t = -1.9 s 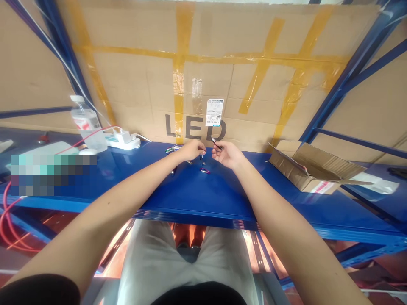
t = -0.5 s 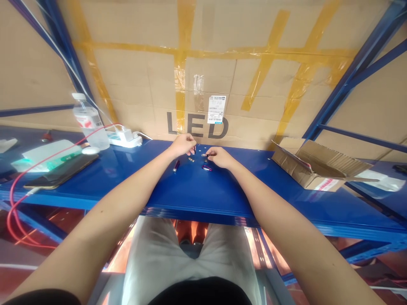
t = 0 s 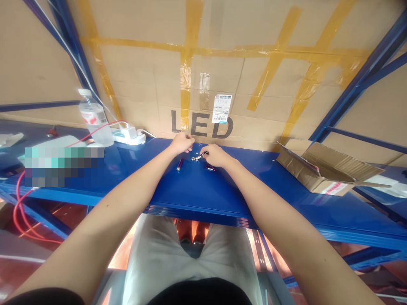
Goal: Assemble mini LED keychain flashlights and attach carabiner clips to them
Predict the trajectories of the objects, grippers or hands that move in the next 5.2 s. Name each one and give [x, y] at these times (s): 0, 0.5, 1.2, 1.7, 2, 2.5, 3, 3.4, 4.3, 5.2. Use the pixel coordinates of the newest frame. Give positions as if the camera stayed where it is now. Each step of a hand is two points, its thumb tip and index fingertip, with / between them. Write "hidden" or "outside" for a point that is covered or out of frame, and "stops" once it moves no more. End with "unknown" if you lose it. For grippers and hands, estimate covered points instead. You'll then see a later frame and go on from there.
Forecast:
black mini flashlight: [200, 157] [209, 152] [216, 160] stops
dark mini flashlight body: hidden hidden [206, 146] [208, 143] [208, 144] [207, 143] [208, 144] [209, 145] [212, 143] [220, 155]
left hand: [195, 143]/[192, 141] [196, 143]/[193, 142] [209, 148]/[210, 147] [208, 145]/[208, 144] [208, 146]/[209, 144] [208, 142]/[205, 141] [210, 142]/[207, 141] [209, 142]/[210, 142] [211, 141]/[214, 142] [208, 162]/[210, 163]
right hand: [204, 158]/[200, 157] [208, 155]/[204, 153] [210, 152]/[206, 149] [210, 149]/[211, 143] [211, 147]/[210, 147] [210, 146]/[206, 149] [212, 146]/[207, 149] [211, 147]/[206, 150] [209, 148]/[211, 147] [219, 156]/[219, 156]

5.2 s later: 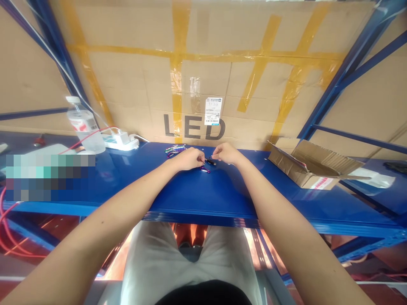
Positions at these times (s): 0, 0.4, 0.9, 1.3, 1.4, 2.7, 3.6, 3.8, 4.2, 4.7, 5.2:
dark mini flashlight body: [213, 157] [212, 164] [212, 169] stops
purple mini flashlight: [173, 153] [172, 154] [172, 154] [176, 152] [178, 152] [201, 145] [202, 152] [200, 152] [198, 155] [189, 158] [193, 156]
left hand: [202, 164]/[204, 165] [197, 148]/[197, 152] [176, 148]/[176, 149] [177, 153]/[177, 154] [178, 154]/[178, 155] [200, 145]/[200, 146] [202, 151]/[200, 155] [199, 151]/[192, 157] [201, 155]/[199, 157] [196, 156]/[197, 157] [190, 149]/[192, 152]
right hand: [213, 157]/[213, 158] [211, 167]/[212, 166] [212, 156]/[215, 160] [211, 152]/[214, 156] [212, 152]/[214, 156] [201, 149]/[204, 152] [202, 153]/[208, 159] [202, 154]/[207, 160] [202, 156]/[204, 162] [201, 158]/[204, 163] [204, 162]/[208, 166]

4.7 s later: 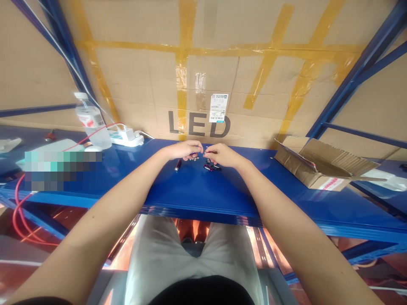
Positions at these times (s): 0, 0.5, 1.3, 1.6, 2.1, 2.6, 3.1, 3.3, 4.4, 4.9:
purple mini flashlight: [193, 155] [197, 153] [204, 151] [205, 150] [204, 148] [203, 148] [194, 138] [194, 141] [200, 146] [193, 151]
left hand: [201, 153]/[202, 154] [194, 146]/[197, 149] [209, 154]/[204, 157] [205, 151]/[201, 155] [205, 148]/[202, 152] [206, 147]/[203, 150] [203, 140]/[200, 145] [204, 143]/[201, 147] [209, 153]/[205, 151] [202, 146]/[205, 147]
right hand: [205, 155]/[209, 161] [208, 159]/[212, 164] [205, 154]/[208, 150] [208, 152]/[205, 153] [209, 148]/[205, 153] [207, 149]/[205, 156] [205, 154]/[208, 159] [210, 150]/[214, 156] [206, 153]/[206, 152] [218, 159]/[214, 161]

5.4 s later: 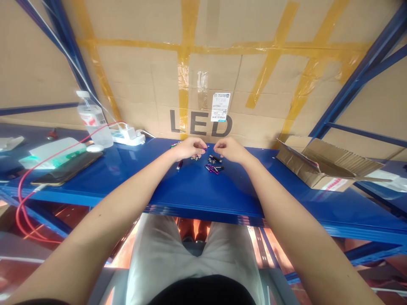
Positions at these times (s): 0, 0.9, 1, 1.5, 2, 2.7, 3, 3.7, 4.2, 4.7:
purple mini flashlight: hidden hidden hidden hidden hidden [187, 154] [170, 158] [172, 162] stops
dark red mini flashlight: hidden hidden hidden hidden hidden hidden [215, 159] [213, 146] [180, 164] [181, 165]
left hand: [204, 152]/[206, 149] [195, 161]/[200, 165] [194, 160]/[199, 164] [194, 158]/[198, 159] [197, 152]/[194, 150] [190, 150]/[189, 145] [176, 156]/[173, 155] [181, 156]/[176, 155] [184, 163]/[180, 159] [185, 164]/[184, 161]
right hand: [216, 151]/[213, 152] [216, 153]/[213, 157] [215, 154]/[213, 157] [213, 153]/[213, 156] [215, 153]/[213, 156] [213, 154]/[213, 157] [218, 150]/[216, 153] [211, 150]/[208, 142] [185, 164]/[183, 166] [188, 166]/[184, 162]

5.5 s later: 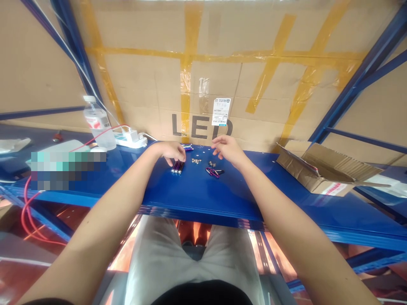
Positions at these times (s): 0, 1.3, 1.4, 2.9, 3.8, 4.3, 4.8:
purple mini flashlight: [188, 148] [211, 144] [212, 143] [204, 154] [203, 157] [203, 159] [205, 153]
left hand: [185, 162]/[185, 161] [204, 143]/[207, 142] [206, 145]/[208, 143] [202, 155]/[198, 160] [197, 155]/[198, 156] [209, 166]/[206, 161] [209, 157]/[206, 160]
right hand: [216, 147]/[213, 142] [205, 145]/[204, 146] [205, 143]/[207, 143] [208, 155]/[210, 161] [211, 157]/[213, 161] [209, 162]/[212, 166] [209, 157]/[208, 152]

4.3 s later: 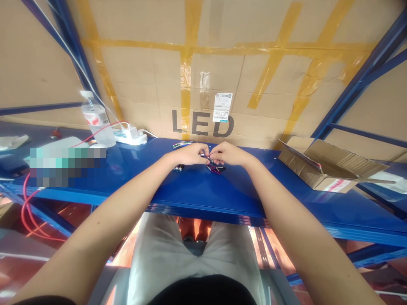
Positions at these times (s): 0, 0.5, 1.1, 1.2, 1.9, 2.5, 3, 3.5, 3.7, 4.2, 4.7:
purple mini flashlight: [205, 156] [207, 149] [206, 145] [206, 145] [205, 143] [202, 142] [203, 142] [203, 143] stops
left hand: [210, 163]/[208, 158] [210, 154]/[208, 157] [207, 149]/[204, 154] [208, 149]/[204, 154] [209, 142]/[209, 147] [207, 141]/[207, 145] [209, 142]/[210, 146] [209, 144]/[209, 148] [210, 144]/[209, 148] [212, 146]/[215, 148] [212, 146]/[214, 148]
right hand: [211, 159]/[214, 163] [210, 154]/[209, 149] [211, 145]/[213, 139] [212, 143]/[211, 139] [209, 139]/[210, 142] [204, 143]/[213, 151] [210, 146]/[213, 146] [213, 149]/[215, 146] stops

